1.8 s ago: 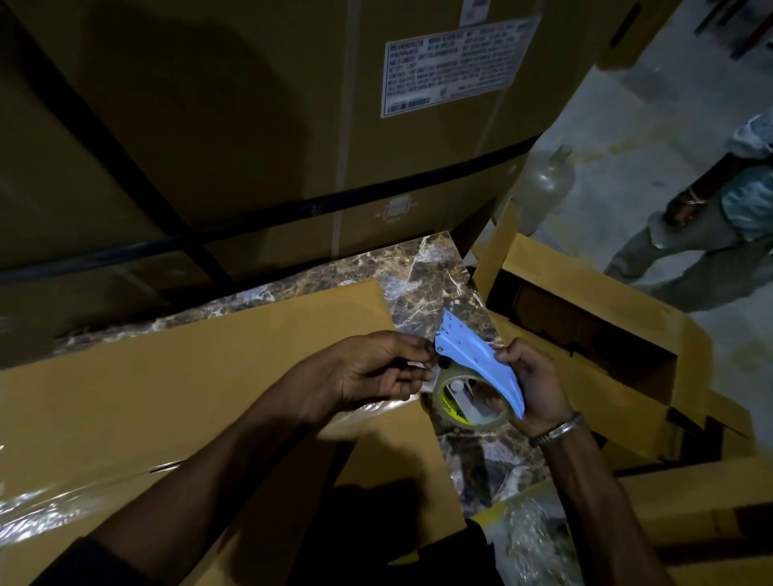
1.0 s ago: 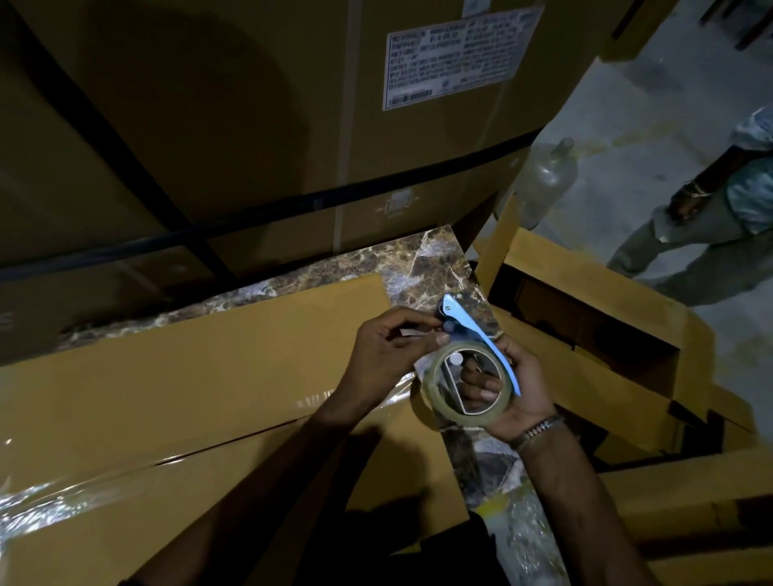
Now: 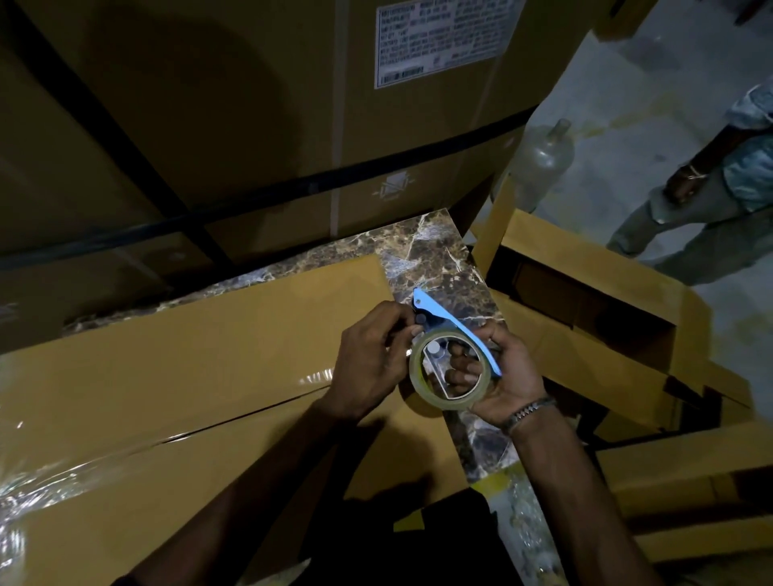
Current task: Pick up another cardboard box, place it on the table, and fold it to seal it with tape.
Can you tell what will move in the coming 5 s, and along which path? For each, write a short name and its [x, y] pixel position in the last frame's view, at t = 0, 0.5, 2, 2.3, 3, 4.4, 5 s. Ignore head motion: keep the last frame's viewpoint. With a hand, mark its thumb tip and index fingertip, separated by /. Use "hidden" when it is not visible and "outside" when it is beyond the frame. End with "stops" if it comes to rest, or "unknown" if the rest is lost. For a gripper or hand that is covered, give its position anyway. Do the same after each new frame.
blue tape dispenser with clear tape roll: [455, 354] [462, 358] [476, 365] [477, 371] [471, 364] [484, 361] [488, 357]
left hand: [412, 322]/[409, 328] [410, 332]/[409, 334] [413, 348]/[435, 346] [414, 361]/[433, 356] [423, 326]/[427, 317] [445, 310]/[444, 310] [453, 329]/[453, 318]
right hand: [464, 332]/[458, 348] [473, 338]/[465, 353] [495, 343]/[479, 353] [488, 352]/[487, 361] [477, 347]/[471, 356] [495, 337]/[483, 362] [503, 337]/[487, 354]

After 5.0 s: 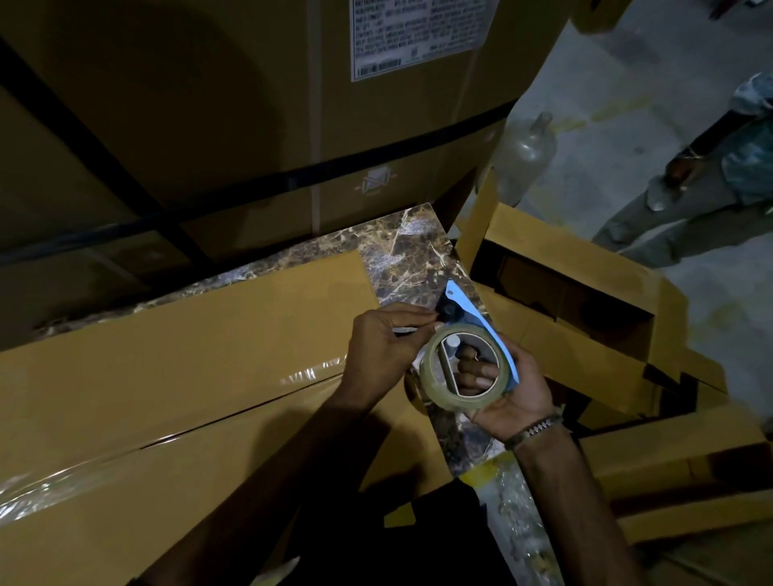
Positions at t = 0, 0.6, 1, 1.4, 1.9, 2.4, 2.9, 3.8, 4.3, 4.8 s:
blue tape dispenser with clear tape roll: [469, 352] [475, 344] [467, 343] [456, 344] [458, 336] [449, 345] [402, 345] [398, 346] [409, 359] [407, 371]
left hand: [434, 324]/[434, 314] [441, 313]/[438, 307] [431, 317]/[430, 315] [418, 320]/[402, 302] [426, 296]/[418, 287] [428, 318]/[412, 309] [389, 317]/[388, 321] [399, 311]/[375, 316] [390, 326]/[393, 324] [421, 358]/[399, 337]
right hand: [483, 332]/[467, 350] [486, 330]/[470, 349] [482, 322]/[468, 344] [465, 322]/[457, 342] [465, 315]/[451, 339] [455, 312]/[429, 327] [394, 334]/[405, 341] [414, 324]/[410, 318] [409, 319]/[411, 312] [418, 329]/[409, 305]

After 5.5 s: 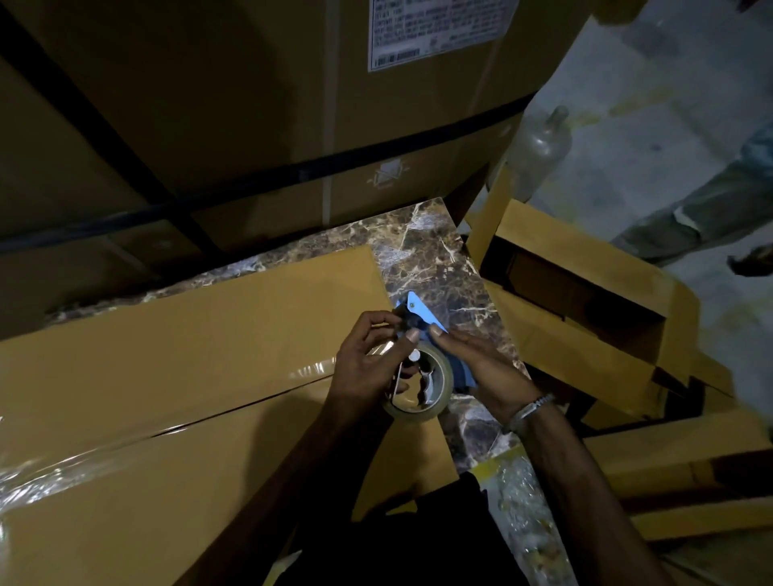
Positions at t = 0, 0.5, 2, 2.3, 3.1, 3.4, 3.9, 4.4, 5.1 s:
blue tape dispenser with clear tape roll: [425, 360] [434, 355] [430, 359] [421, 358] [406, 356] [396, 367] [376, 361] [367, 361] [360, 360]
left hand: [419, 327]/[405, 325] [410, 319]/[406, 315] [423, 338]/[408, 350] [410, 328]/[411, 346] [381, 321]/[374, 325] [376, 335]/[366, 341] [368, 369]/[356, 353] [363, 370]/[347, 361] [327, 328]/[340, 315]
right hand: [432, 333]/[414, 330] [446, 326]/[416, 330] [433, 334]/[423, 333] [420, 336]/[421, 328] [420, 343]/[409, 323] [405, 358]/[402, 333] [393, 341]/[385, 328] [365, 336]/[373, 334] [344, 348]/[353, 352]

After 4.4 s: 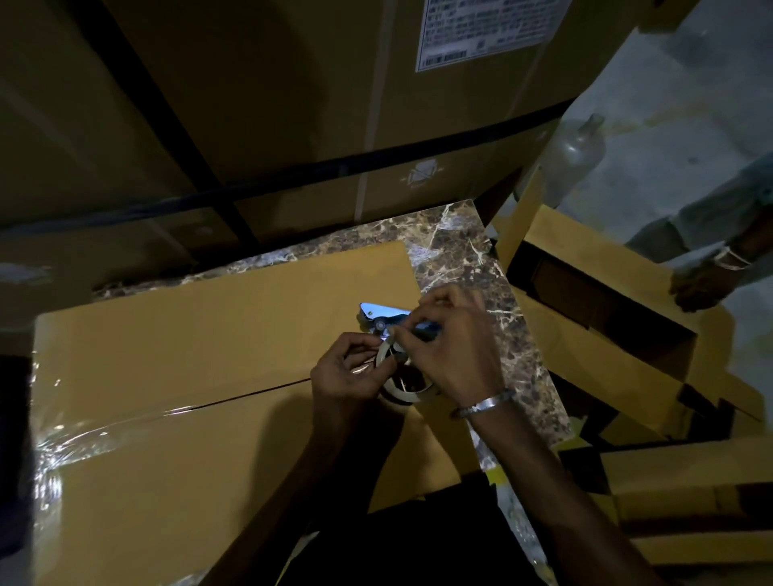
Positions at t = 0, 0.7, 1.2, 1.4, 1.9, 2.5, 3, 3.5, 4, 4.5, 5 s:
left hand: [395, 360]/[379, 350] [363, 316]/[376, 305] [372, 314]/[380, 308] [370, 315]/[377, 308] [368, 317]/[373, 309] [373, 317]/[363, 311] [367, 332]/[366, 304] [360, 336]/[364, 336] [363, 336]/[354, 334] [349, 319]/[360, 325] [377, 313]/[385, 308]
right hand: [400, 327]/[407, 325] [378, 337]/[385, 342] [392, 332]/[390, 326] [394, 333]/[389, 329] [400, 332]/[398, 324] [385, 333]/[379, 327] [381, 324]/[378, 321] [375, 335]/[377, 305] [396, 338]/[390, 305] [387, 341]/[395, 340] [405, 340]/[397, 336]

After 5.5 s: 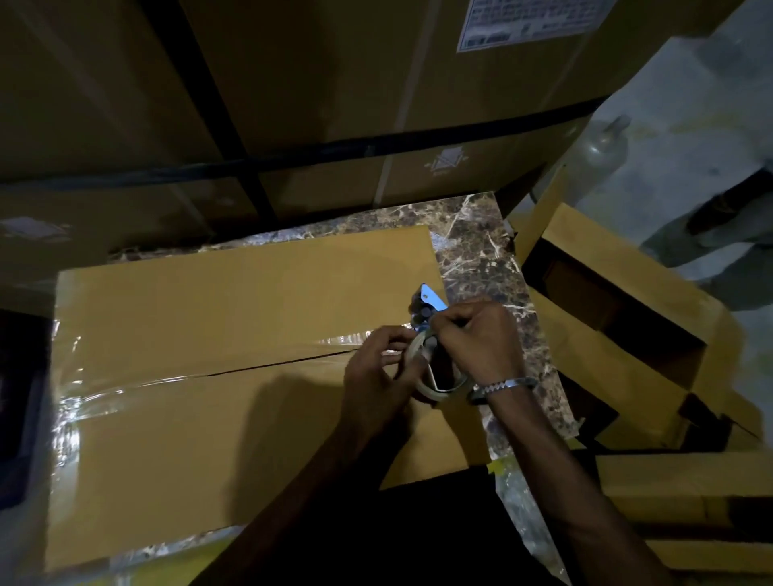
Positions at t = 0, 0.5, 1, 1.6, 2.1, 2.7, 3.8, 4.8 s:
blue tape dispenser with clear tape roll: [431, 342] [426, 335] [429, 337] [428, 336] [423, 341] [419, 348] [413, 349] [423, 351]
left hand: [426, 348]/[420, 338] [428, 374]/[416, 344] [412, 389]/[417, 355] [433, 375]/[423, 333] [409, 359]/[418, 337] [392, 294]/[402, 289] [382, 319]/[389, 308] [382, 316]/[390, 317]
right hand: [441, 318]/[436, 327] [437, 311]/[429, 310] [444, 320]/[443, 313] [433, 310]/[432, 312] [429, 319]/[425, 319] [410, 313]/[406, 308] [397, 319]/[394, 310] [394, 320]/[411, 298]

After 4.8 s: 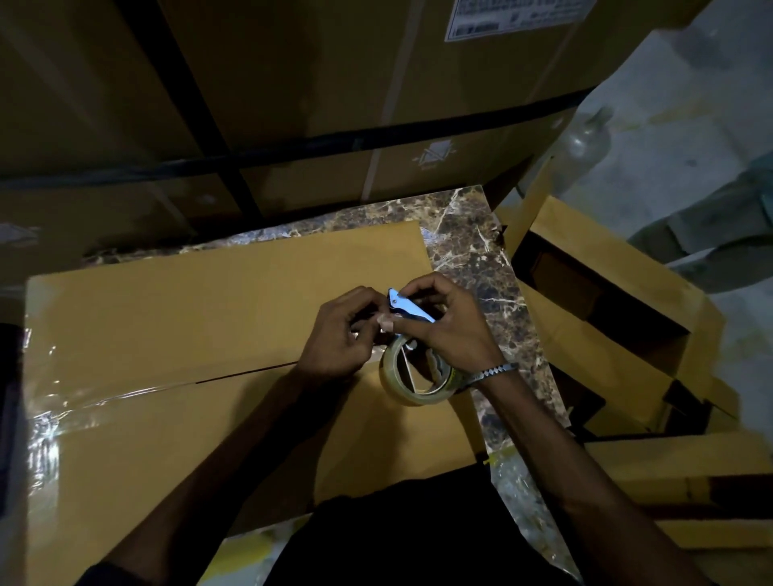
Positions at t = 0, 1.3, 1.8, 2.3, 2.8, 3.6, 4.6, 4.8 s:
blue tape dispenser with clear tape roll: [418, 350] [427, 347] [425, 345] [427, 342] [429, 343] [436, 341] [450, 304] [452, 293]
left hand: [374, 316]/[383, 316] [385, 307]/[390, 313] [388, 312]/[394, 313] [382, 309]/[389, 308] [375, 312]/[381, 308] [359, 315]/[370, 289] [426, 241]/[404, 272] [406, 261]/[415, 268]
right hand: [388, 320]/[404, 297] [446, 356]/[426, 314] [436, 333]/[422, 315] [426, 333]/[420, 313] [447, 336]/[428, 307] [448, 339]/[446, 320] [444, 332]/[473, 303] [447, 331]/[479, 299]

